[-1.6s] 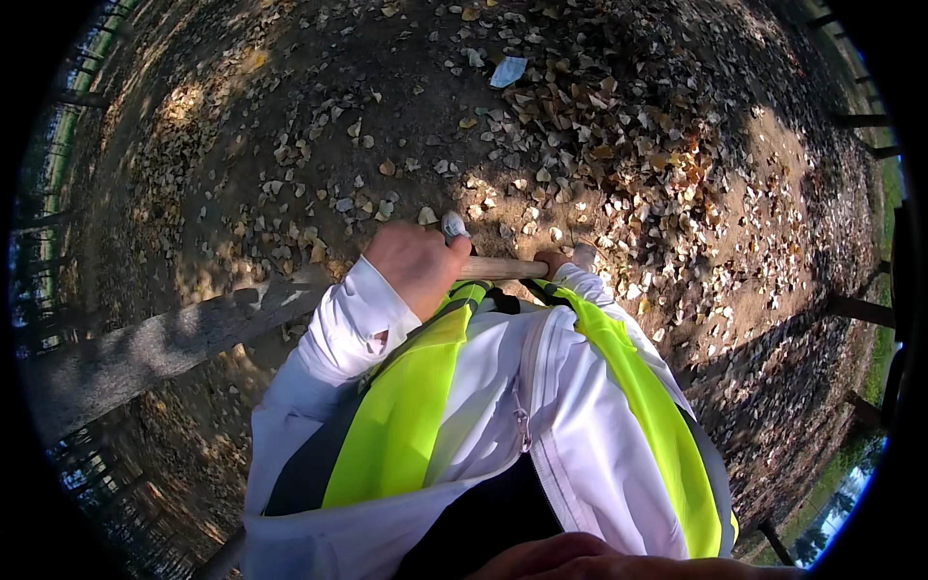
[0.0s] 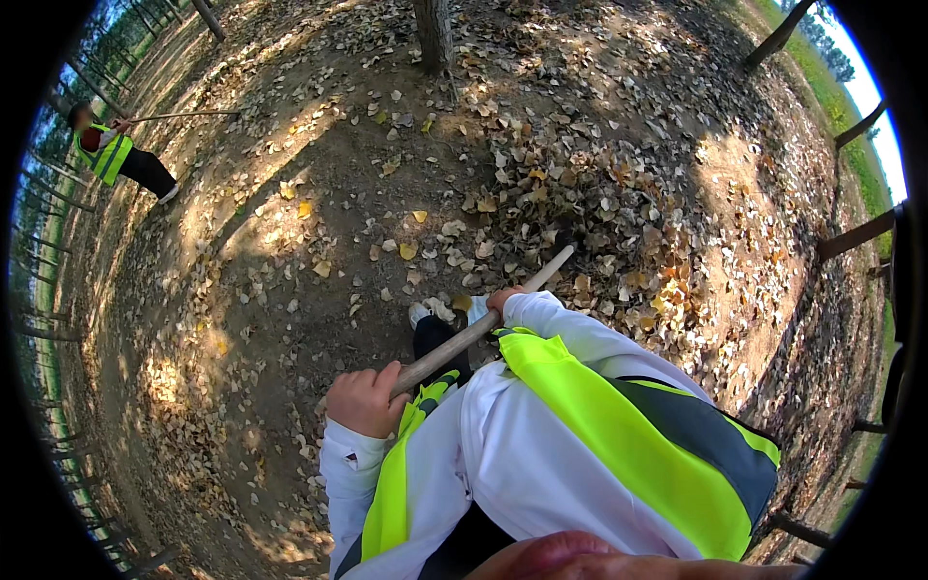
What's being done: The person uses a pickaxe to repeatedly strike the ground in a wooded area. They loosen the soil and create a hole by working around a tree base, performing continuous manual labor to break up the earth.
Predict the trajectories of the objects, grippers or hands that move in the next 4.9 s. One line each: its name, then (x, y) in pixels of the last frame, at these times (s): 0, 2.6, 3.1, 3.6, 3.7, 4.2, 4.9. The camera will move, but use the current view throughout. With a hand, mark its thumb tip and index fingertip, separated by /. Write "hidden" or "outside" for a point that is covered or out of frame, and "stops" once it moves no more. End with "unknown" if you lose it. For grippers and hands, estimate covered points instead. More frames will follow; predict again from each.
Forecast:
wooden-handled pickaxe (hoe): (471, 333) (462, 31) (494, 9) (530, 2) outside outside outside
left hand: (403, 403)/(395, 369) (409, 17)/(417, 16) outside outside outside outside outside

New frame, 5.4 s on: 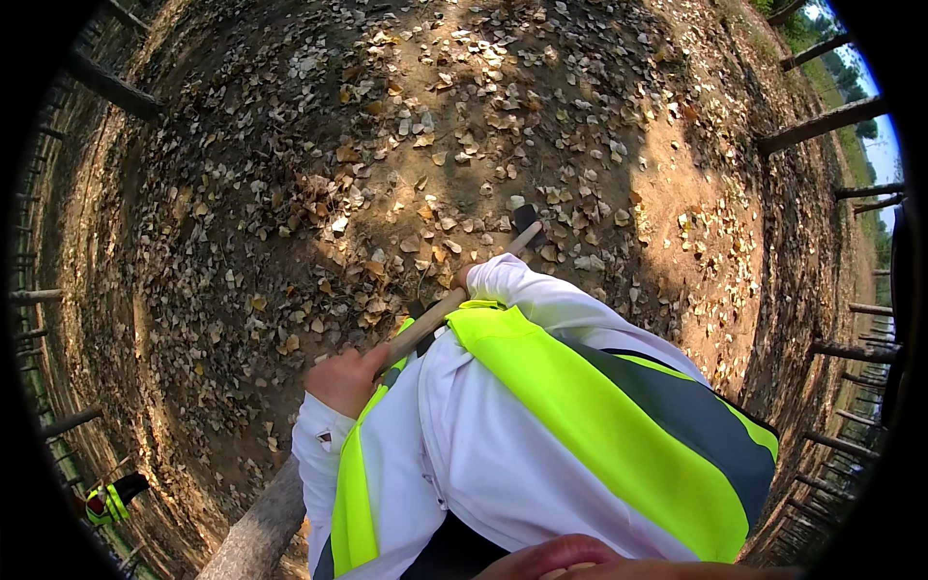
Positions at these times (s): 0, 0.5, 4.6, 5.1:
wooden-handled pickaxe (hoe): (447, 306) (451, 261) (340, 161) (292, 199)
left hand: (376, 382)/(381, 354) (373, 316)/(378, 277) (303, 218)/(290, 194) (242, 272)/(229, 247)
right hand: (465, 301)/(451, 291) (466, 271)/(452, 262) (360, 167)/(351, 174) (327, 211)/(317, 211)

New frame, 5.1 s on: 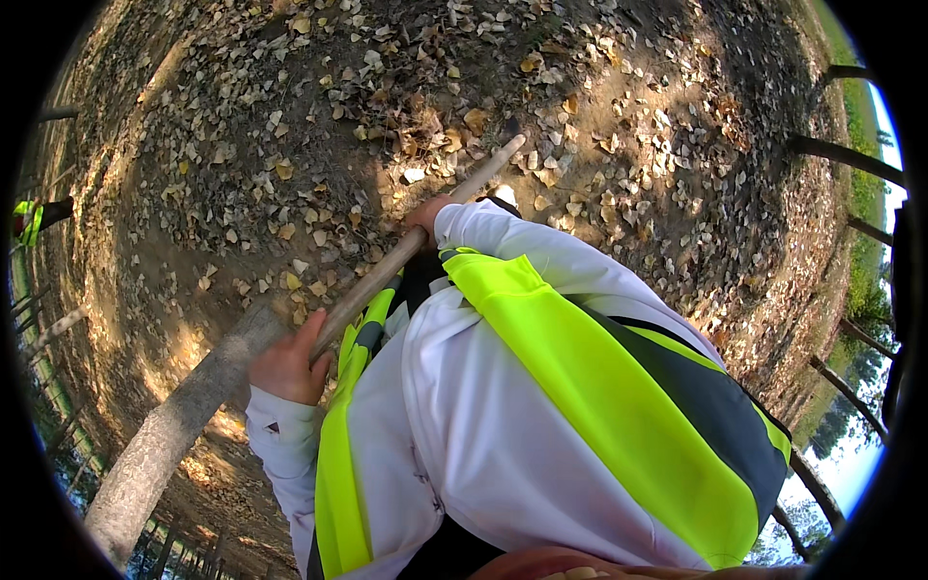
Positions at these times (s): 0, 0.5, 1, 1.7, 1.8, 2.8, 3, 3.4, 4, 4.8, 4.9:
wooden-handled pickaxe (hoe): (410, 245) (424, 237) (510, 167) (475, 214) (477, 205) (425, 253) (445, 217) (402, 266) (430, 225) (405, 266) (415, 241)
left hand: (324, 364)/(318, 315) (333, 358)/(321, 315) (436, 284)/(424, 262) (446, 331)/(421, 301) (445, 315)/(422, 286) (397, 380)/(377, 353) (412, 332)/(395, 303) (360, 393)/(341, 358) (374, 350)/(363, 321) (345, 385)/(337, 359) (353, 360)/(344, 335)
right hand: (427, 248)/(417, 232) (451, 242)/(433, 232) unknown

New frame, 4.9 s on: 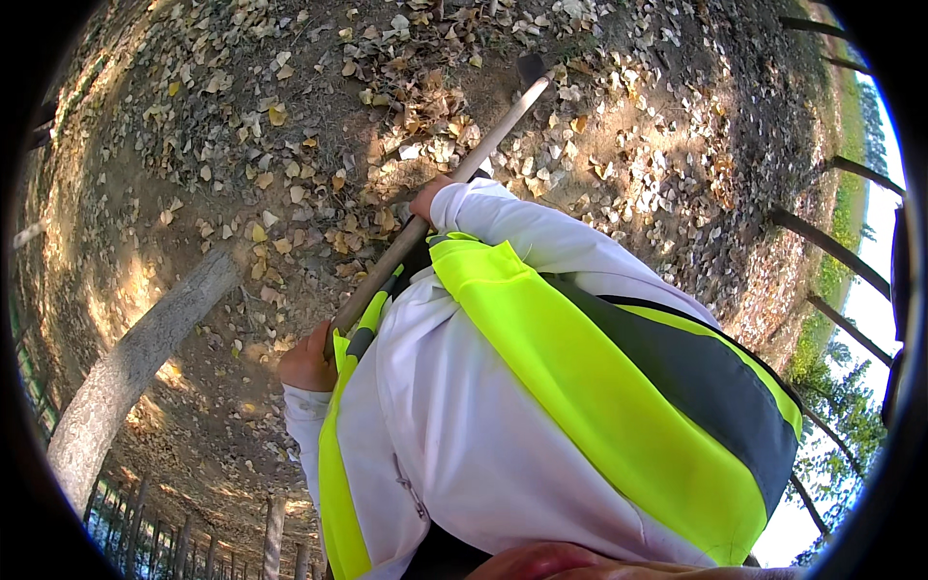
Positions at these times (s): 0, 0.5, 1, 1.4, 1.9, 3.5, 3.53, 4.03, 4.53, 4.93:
wooden-handled pickaxe (hoe): (413, 232) (416, 251) (444, 239) (411, 264) (441, 243) (427, 156) (422, 157) (488, 127) (450, 92) (454, 61)
left hand: (331, 347)/(327, 321) (331, 363)/(334, 329) (354, 325)/(351, 302) (334, 368)/(334, 344) (352, 328)/(352, 304) (323, 226)/(326, 198) (303, 232)/(307, 208) (382, 178)/(386, 143) (350, 98)/(355, 67) (373, 27)/outside
right hand: (432, 222)/(422, 214) (429, 237)/(422, 232) (455, 233)/(456, 227) (423, 257)/(416, 250) (459, 232)/(452, 226) (451, 170)/(438, 158) (437, 174)/(425, 162) (495, 160)/(483, 145) (450, 129)/(433, 118) (450, 100)/(435, 89)

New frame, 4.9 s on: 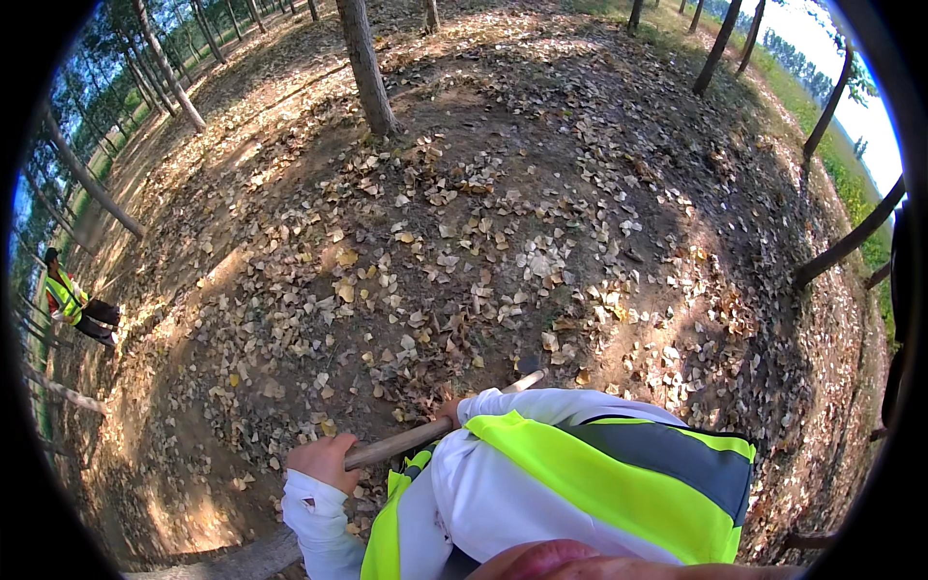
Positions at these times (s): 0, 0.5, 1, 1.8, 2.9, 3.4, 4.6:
wooden-handled pickaxe (hoe): (429, 431) (399, 399) (387, 381) (370, 390) (382, 391) (377, 390) (393, 375)
left hand: (355, 472)/(351, 448) (316, 411)/(324, 393) (319, 386)/(328, 374) (316, 395)/(319, 380) (317, 398)/(325, 384) (319, 392)/(324, 383) (312, 368)/(322, 348)
right hand: (449, 434)/(437, 427) (434, 404)/(425, 395) (419, 388)/(413, 378) (395, 392)/(390, 384) (410, 396)/(409, 383) (405, 402)/(404, 389) (427, 396)/(423, 382)

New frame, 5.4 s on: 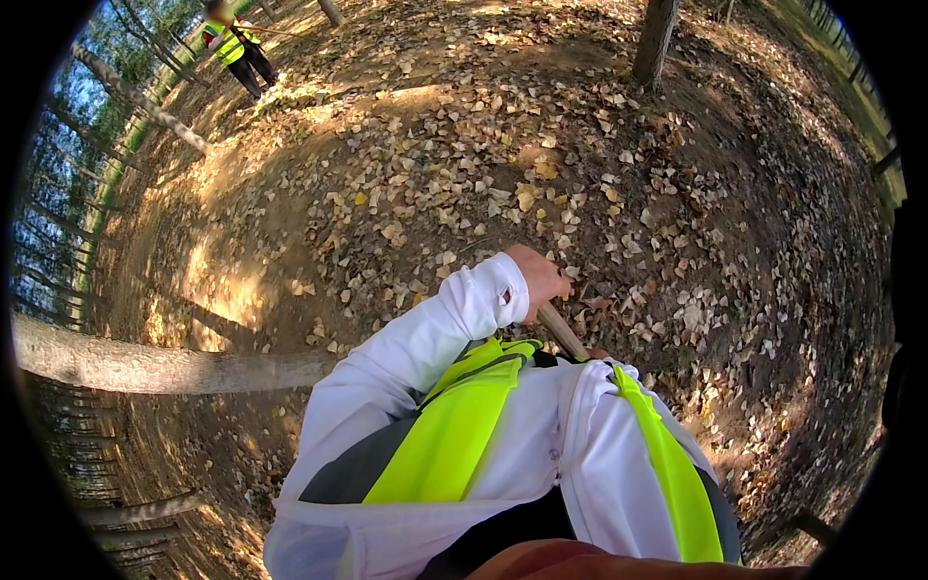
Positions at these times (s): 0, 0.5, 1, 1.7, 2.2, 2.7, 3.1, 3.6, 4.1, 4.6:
wooden-handled pickaxe (hoe): (568, 338) (560, 356) (534, 368) (394, 310) (493, 361) (528, 367) (497, 363) (505, 368) (463, 358) (509, 372)
left hand: (528, 307)/(549, 293) (503, 319)/(526, 306) (435, 342)/(466, 322) (261, 357)/(281, 320) (369, 365)/(383, 341) (422, 380)/(440, 355) (388, 376)/(406, 347) (395, 383)/(414, 357) (342, 362)/(357, 336) (402, 378)/(417, 355)
right hand: (577, 365)/(579, 353) (560, 381)/(560, 366) (540, 389)/(538, 376) (399, 329)/(397, 315) (511, 381)/(508, 369) (538, 385)/(537, 372) (508, 378)/(503, 365) (518, 383)/(512, 372) (476, 376)/(471, 365) (525, 386)/(521, 375)

